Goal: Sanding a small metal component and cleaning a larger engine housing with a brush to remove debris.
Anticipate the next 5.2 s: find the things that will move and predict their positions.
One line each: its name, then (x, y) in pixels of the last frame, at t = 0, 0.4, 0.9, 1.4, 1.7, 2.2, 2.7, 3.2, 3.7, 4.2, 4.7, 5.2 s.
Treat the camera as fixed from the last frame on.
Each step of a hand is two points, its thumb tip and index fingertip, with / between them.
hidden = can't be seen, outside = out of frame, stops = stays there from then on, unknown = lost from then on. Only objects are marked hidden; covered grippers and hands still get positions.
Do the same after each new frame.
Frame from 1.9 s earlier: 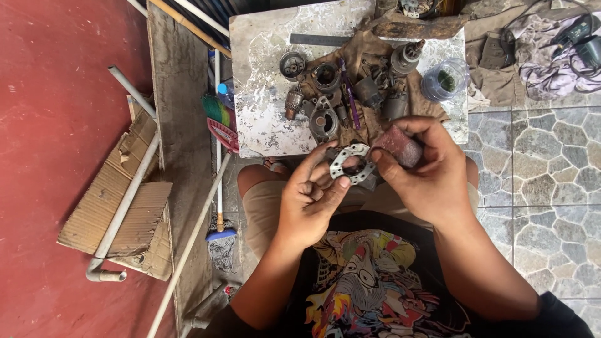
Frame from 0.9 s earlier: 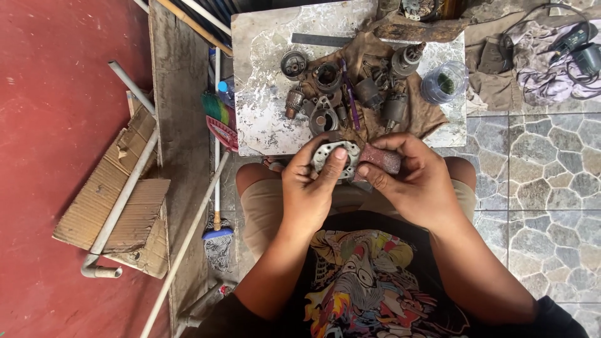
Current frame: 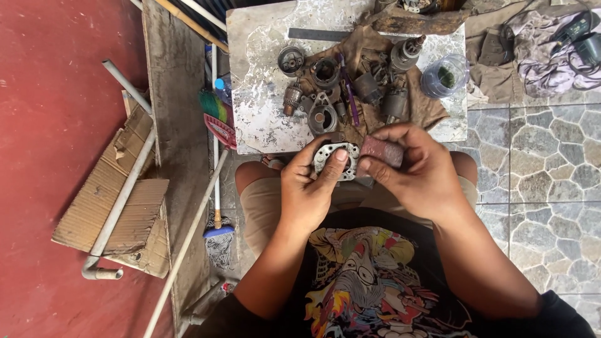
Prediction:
round perforated metal brush plate: (337, 161) (342, 162) (343, 149) (351, 157) (346, 156) (371, 125) (351, 102) (344, 96) (340, 95) stops
folded reddish sandpaper: (380, 154) (393, 140) (380, 148) (381, 139) (379, 156) (385, 142) (364, 84) (365, 79) (372, 79) (372, 88) stops
black cylindrical motor housing: (325, 72) (325, 72) (325, 72) (325, 72) (325, 72) (325, 72) (324, 68) (319, 73) (341, 67) (345, 120) (322, 152) (318, 153)
left hand: (347, 156)/(337, 137) (352, 155)/(345, 138) (322, 151)/(325, 128) (331, 163)/(333, 137) (345, 177)/(332, 142) (340, 145)/(334, 126) (329, 87)/(317, 53) (330, 83)/(319, 51) (360, 76)/(341, 24) (369, 135)/(346, 84) (301, 151)/(314, 136) (299, 150)/(315, 148)
right hand: (359, 172)/(373, 141) (366, 153)/(383, 125) (370, 153)/(373, 134) (361, 147)/(369, 125) (385, 151)/(385, 136) (389, 125)/(386, 110) (363, 103)/(369, 94) (363, 83)/(368, 73) (369, 84)/(371, 69) (370, 91)/(377, 83) (371, 99)/(378, 91) (381, 103)/(384, 80)

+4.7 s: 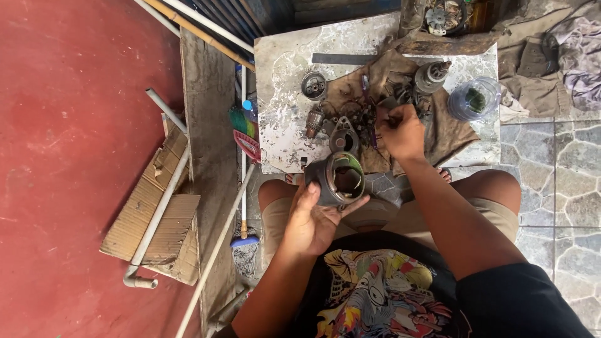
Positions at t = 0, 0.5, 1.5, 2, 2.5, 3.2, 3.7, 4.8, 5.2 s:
folded reddish sandpaper: (387, 111) (386, 116) (393, 215) (397, 205) (394, 210) (400, 212) (403, 195) (406, 210) (403, 220)
black cylindrical motor housing: (335, 180) (327, 185) (344, 219) (351, 221) (344, 213) (350, 214) (355, 212) (345, 207) (347, 212)
left hand: (314, 184)/(326, 168) (312, 183)/(327, 180) (370, 237)/(339, 186) (379, 239)/(351, 186) (371, 231)/(344, 180) (376, 233)/(348, 180) (381, 231)/(353, 176) (371, 229)/(339, 178) (379, 230)/(339, 182)
right hand: (385, 123)/(392, 116) (394, 130)/(397, 108) (376, 224)/(377, 201) (375, 214)/(380, 190) (375, 223)/(378, 202) (386, 226)/(387, 198) (382, 205)/(388, 182) (393, 216)/(398, 201) (387, 213)/(396, 205)

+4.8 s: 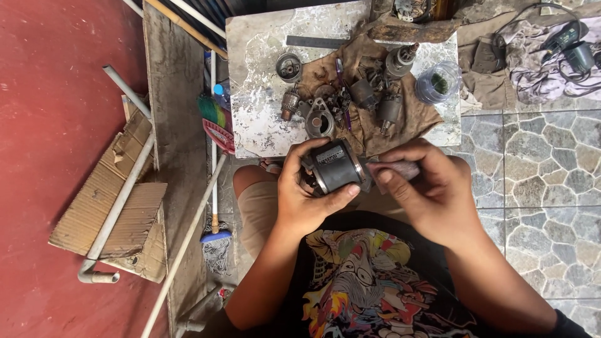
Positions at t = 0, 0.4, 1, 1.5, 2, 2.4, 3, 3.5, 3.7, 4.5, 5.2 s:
folded reddish sandpaper: (393, 171) (391, 180) (391, 181) (391, 170) (392, 183) (393, 185) (403, 181) (400, 159) (399, 163) (394, 167) (391, 173)
right hand: (380, 178)/(385, 162) (374, 175)/(384, 166) (377, 171)/(381, 168) (374, 156)/(377, 152) (378, 172)/(376, 168) (376, 173)/(376, 171) (386, 175)/(389, 167) (393, 170)/(409, 146) (392, 168)/(403, 168) (384, 178)/(390, 153) (370, 176)/(377, 156)

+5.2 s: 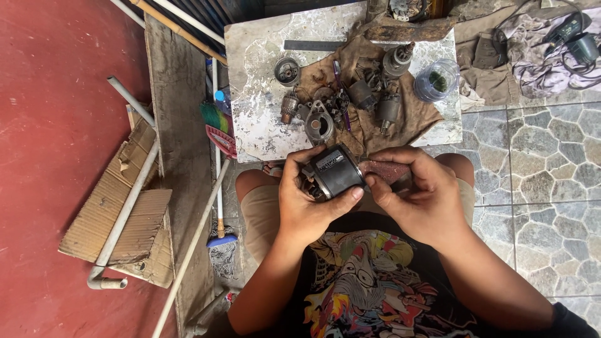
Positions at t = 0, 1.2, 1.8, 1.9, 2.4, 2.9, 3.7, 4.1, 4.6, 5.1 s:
folded reddish sandpaper: (384, 173) (389, 170) (388, 180) (392, 181) (393, 180) (392, 179) (418, 142) (389, 169) stops
black cylindrical motor housing: (335, 172) (340, 178) (333, 177) (327, 174) (335, 177) (339, 181) (342, 183) (336, 179) (342, 180) (344, 183)
left hand: (358, 198)/(323, 153) (362, 201)/(323, 158) (361, 201)/(316, 156) (353, 198)/(311, 153) (366, 207)/(321, 158) (369, 208)/(322, 159) (364, 208)/(321, 163) (360, 202)/(318, 159) (364, 199)/(319, 161) (365, 203)/(321, 165)
right hand: (363, 176)/(369, 156) (372, 176)/(373, 151) (375, 187)/(376, 160) (374, 188)/(377, 164) (376, 187)/(374, 177) (376, 182)/(377, 183) (412, 143)/(405, 129) (380, 185)/(387, 156) (375, 179)/(383, 147) (374, 182)/(381, 150)

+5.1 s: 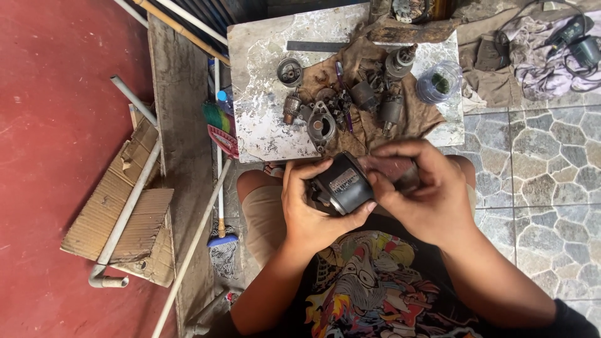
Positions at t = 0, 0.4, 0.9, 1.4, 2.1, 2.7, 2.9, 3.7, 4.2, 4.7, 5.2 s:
folded reddish sandpaper: (391, 170) (404, 166) (385, 176) (378, 178) (387, 176) (395, 148) (414, 136) (372, 163) (372, 173) (367, 173) (402, 159)
black cylindrical motor housing: (345, 183) (328, 174) (334, 178) (321, 175) (332, 179) (347, 187) (319, 175) (324, 170) (328, 170) (331, 169) (313, 167)
left hand: (366, 203)/(322, 165) (349, 197)/(312, 156) (359, 201)/(318, 160) (341, 197)/(307, 155) (353, 200)/(311, 160) (367, 209)/(326, 167) (335, 202)/(309, 156) (304, 171)/(322, 151) (316, 169)/(321, 157) (323, 167)/(319, 161) (276, 152)/(330, 161)
right hand: (375, 182)/(382, 150) (394, 181)/(410, 154) (372, 186)/(383, 159) (369, 193)/(372, 162) (375, 186)/(366, 173) (370, 152)/(378, 147) (407, 144)/(407, 124) (359, 170)/(366, 159) (360, 175)/(363, 164) (360, 165)/(354, 163) (383, 161)/(389, 153)

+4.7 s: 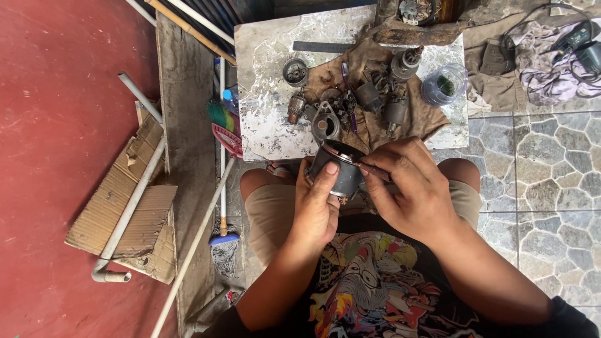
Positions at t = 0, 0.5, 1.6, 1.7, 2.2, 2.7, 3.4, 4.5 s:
folded reddish sandpaper: (376, 172) (409, 160) (379, 159) (388, 158) (394, 156) (401, 153) (374, 168) (401, 143)
black cylindrical motor housing: (338, 169) (320, 166) (340, 167) (348, 169) (361, 172) (335, 165) (344, 173) (333, 70)
left hand: (330, 166)/(326, 161) (285, 150)/(337, 160) (371, 190)/(332, 134) (369, 198)/(330, 132) (383, 194)/(355, 140) (357, 188)/(326, 145) (328, 171)/(337, 159) (337, 80)/(319, 57)
right hand: (368, 164)/(362, 162) (391, 162)/(397, 154) (360, 171)/(363, 151) (370, 170)/(369, 157) (379, 161)/(362, 160) (395, 160)/(407, 148) (376, 173)/(366, 162) (392, 151)/(389, 141)

